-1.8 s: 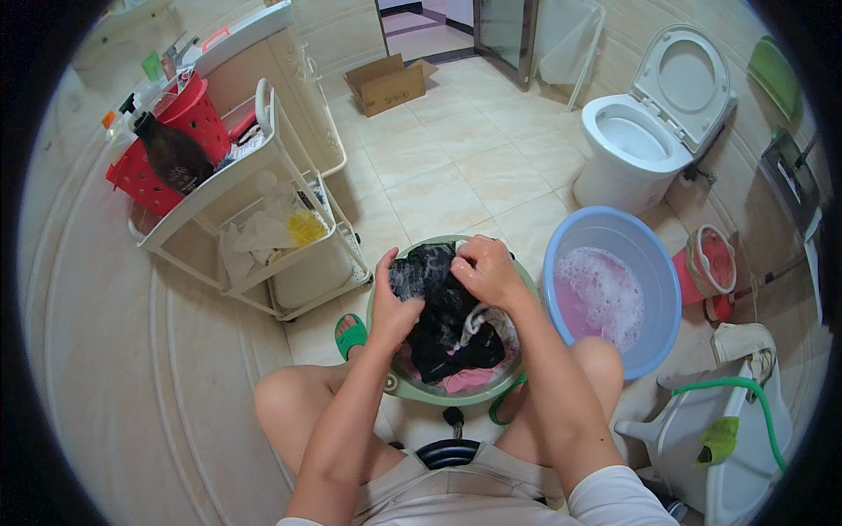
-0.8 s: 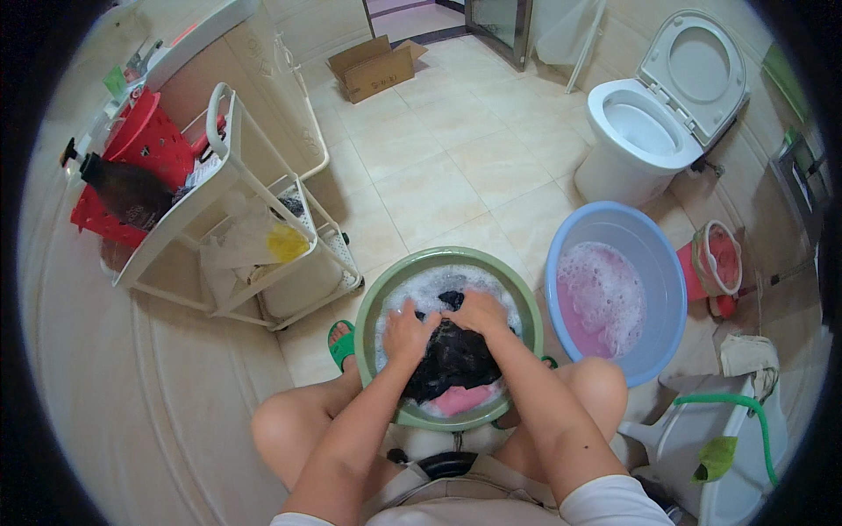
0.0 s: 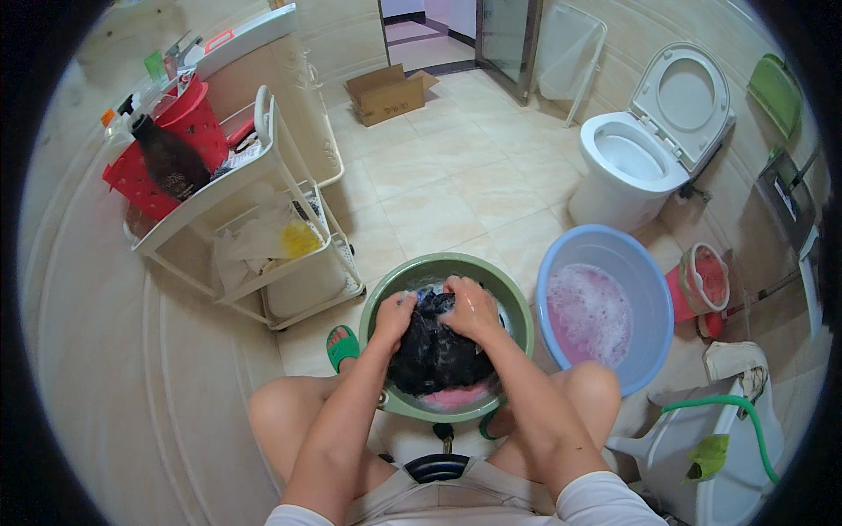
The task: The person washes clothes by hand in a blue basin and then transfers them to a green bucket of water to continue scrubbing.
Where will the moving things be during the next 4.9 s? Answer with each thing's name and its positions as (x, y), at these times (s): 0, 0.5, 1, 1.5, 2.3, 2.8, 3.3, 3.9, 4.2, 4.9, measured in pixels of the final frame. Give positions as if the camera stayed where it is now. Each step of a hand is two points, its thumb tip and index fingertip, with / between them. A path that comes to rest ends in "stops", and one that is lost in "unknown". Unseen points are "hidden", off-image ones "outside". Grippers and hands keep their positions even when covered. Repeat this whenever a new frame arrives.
black garment: (434, 348) (439, 361) (446, 367) (442, 373) (440, 365) (463, 360) (467, 358) (456, 366) stops
pale purple floral garment: hidden (501, 353) (444, 303) (448, 306) (455, 311) (447, 308) (450, 293) (454, 283) (453, 290) (414, 309)
left hand: (415, 294)/(414, 299) (420, 309)/(414, 319) (438, 334)/(425, 302) (428, 338)/(418, 329) (401, 340)/(395, 337) (451, 349)/(443, 332) (464, 365)/(459, 341) (456, 339)/(425, 279) (423, 310)/(427, 297) (384, 288)/(408, 279)
right hand: (447, 313)/(452, 292) (463, 334)/(464, 307) (442, 329)/(458, 301) (442, 325)/(456, 297) (490, 305)/(491, 286) (460, 307)/(469, 290) (457, 272)/(460, 264) (475, 246)/(463, 232) (474, 245)/(466, 248) (431, 318)/(420, 278)

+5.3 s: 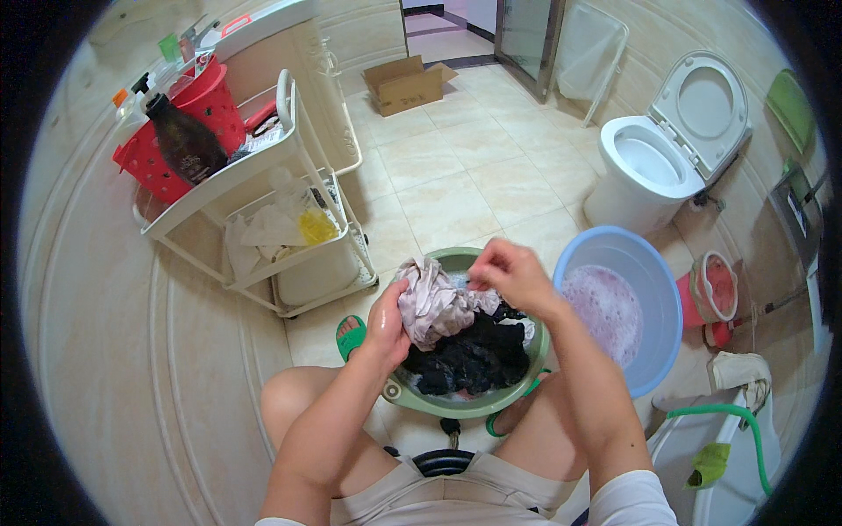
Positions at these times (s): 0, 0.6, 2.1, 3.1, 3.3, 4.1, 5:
pale purple floral garment: (437, 304) (435, 302) (473, 301) (458, 277) (454, 291) (473, 288) (482, 320)
left hand: (404, 281)/(428, 275) (407, 275)/(431, 272) (472, 309)/(456, 271) (459, 273)/(435, 240) (459, 268)/(443, 241) (458, 305)/(481, 264) (435, 270)/(441, 267)
right hand: (477, 280)/(477, 273) (474, 285)/(469, 278) (479, 260)/(468, 258) (498, 245)/(481, 233) (458, 265)/(441, 238) (508, 236)/(462, 252) (504, 286)/(476, 259)

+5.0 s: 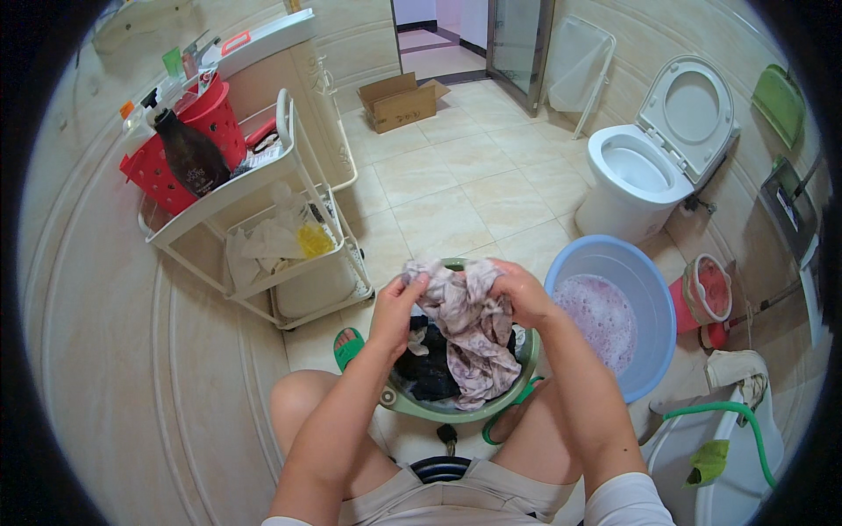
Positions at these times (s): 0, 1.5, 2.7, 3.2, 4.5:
pale purple floral garment: (472, 326) (462, 311) (474, 356) (446, 322) (482, 357)
left hand: (427, 280)/(433, 277) (405, 253)/(425, 246) (443, 279)/(455, 290) (376, 255)/(397, 251) (433, 277)/(443, 292)
right hand: (493, 293)/(466, 269) (489, 236)/(448, 248) (454, 272)/(463, 290) (452, 331)/(459, 295) (429, 304)/(434, 313)

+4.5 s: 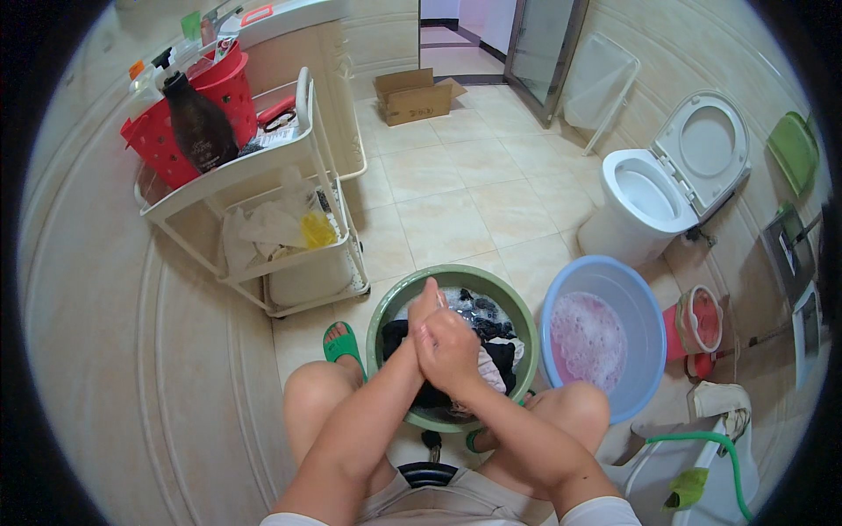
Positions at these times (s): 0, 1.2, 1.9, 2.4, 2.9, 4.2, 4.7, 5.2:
pale purple floral garment: (484, 368) (462, 350) (459, 364) (461, 338) (476, 325) (488, 364) (472, 367) (482, 379)
left hand: (442, 282)/(450, 298) (441, 305)/(430, 299) (441, 316)/(423, 312) (428, 296)/(424, 292) (435, 270)/(439, 264) (424, 283)/(438, 287) (451, 282)/(458, 294) (418, 259)/(428, 275)
right hand: (439, 311)/(442, 320) (467, 308)/(478, 303) (466, 315)/(472, 313) (475, 287)/(480, 288) (502, 262)/(488, 265) (433, 291)/(437, 305) (462, 279)/(461, 294) (442, 290)/(440, 295)

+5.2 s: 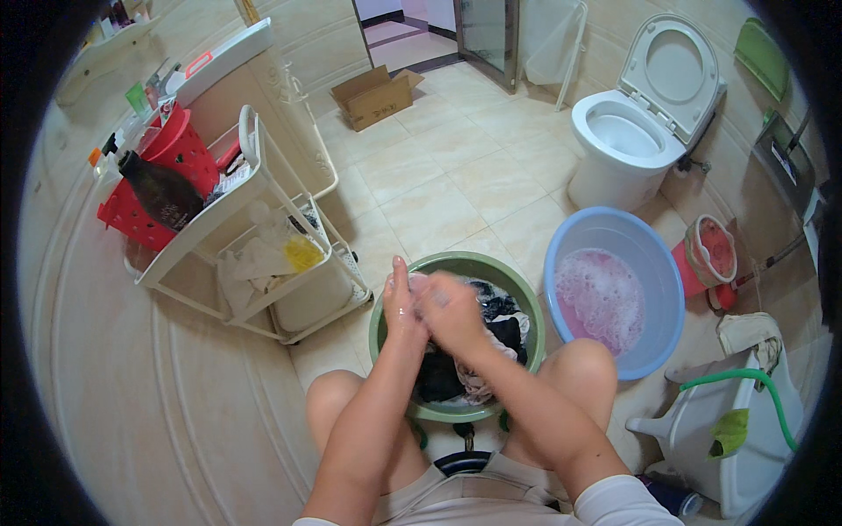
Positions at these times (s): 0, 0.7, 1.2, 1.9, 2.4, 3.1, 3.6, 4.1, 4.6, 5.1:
pale purple floral garment: (480, 364) (462, 343) (469, 321) (470, 351) (482, 356) (454, 335) (461, 329) (452, 298) (460, 335) (461, 351)
left hand: (388, 262)/(403, 274) (430, 273)/(441, 283) (453, 291)/(450, 282) (433, 278)/(445, 281) (417, 276)/(435, 281) (376, 262)/(410, 257) (403, 263)/(420, 255) (356, 258)/(357, 250) (420, 292)/(417, 287) (429, 318)/(430, 309)
right hand: (413, 287)/(414, 293) (439, 249)/(445, 265) (481, 222)/(472, 245) (432, 265)/(441, 276) (419, 277)/(425, 288) (427, 273)/(434, 267) (450, 266)/(453, 262) (548, 216)/(543, 211) (462, 284)/(461, 277) (461, 303)/(458, 298)

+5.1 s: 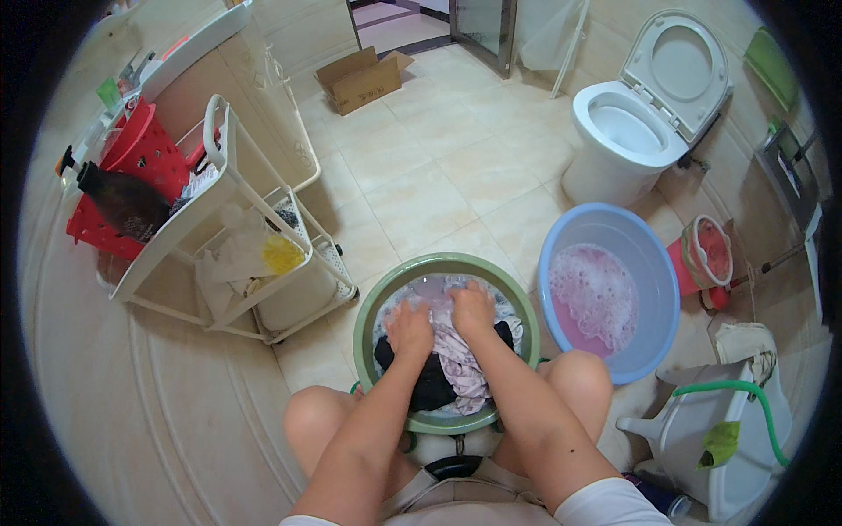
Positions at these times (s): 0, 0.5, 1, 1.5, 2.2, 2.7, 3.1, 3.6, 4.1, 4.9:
pale purple floral garment: (455, 352) (459, 353) (464, 354) (455, 339) (480, 368) (466, 381) (435, 333) (466, 357) (477, 363) (467, 384)
left hand: (423, 318)/(424, 308) (424, 318)/(422, 303) (405, 275)/(424, 288) (391, 283)/(410, 277) (395, 273)/(415, 286) (410, 279)/(423, 286) (353, 254)/(375, 270) (378, 266)/(399, 276) (400, 270)/(413, 294) (407, 280)/(423, 302)
right hand: (456, 303)/(453, 297) (459, 300)/(454, 291) (437, 295)/(433, 282) (461, 274)/(451, 261) (395, 327)/(410, 328) (414, 291)/(424, 304) (423, 294)/(433, 294) (397, 331)/(407, 321) (395, 321)/(407, 329) (406, 302)/(424, 311)

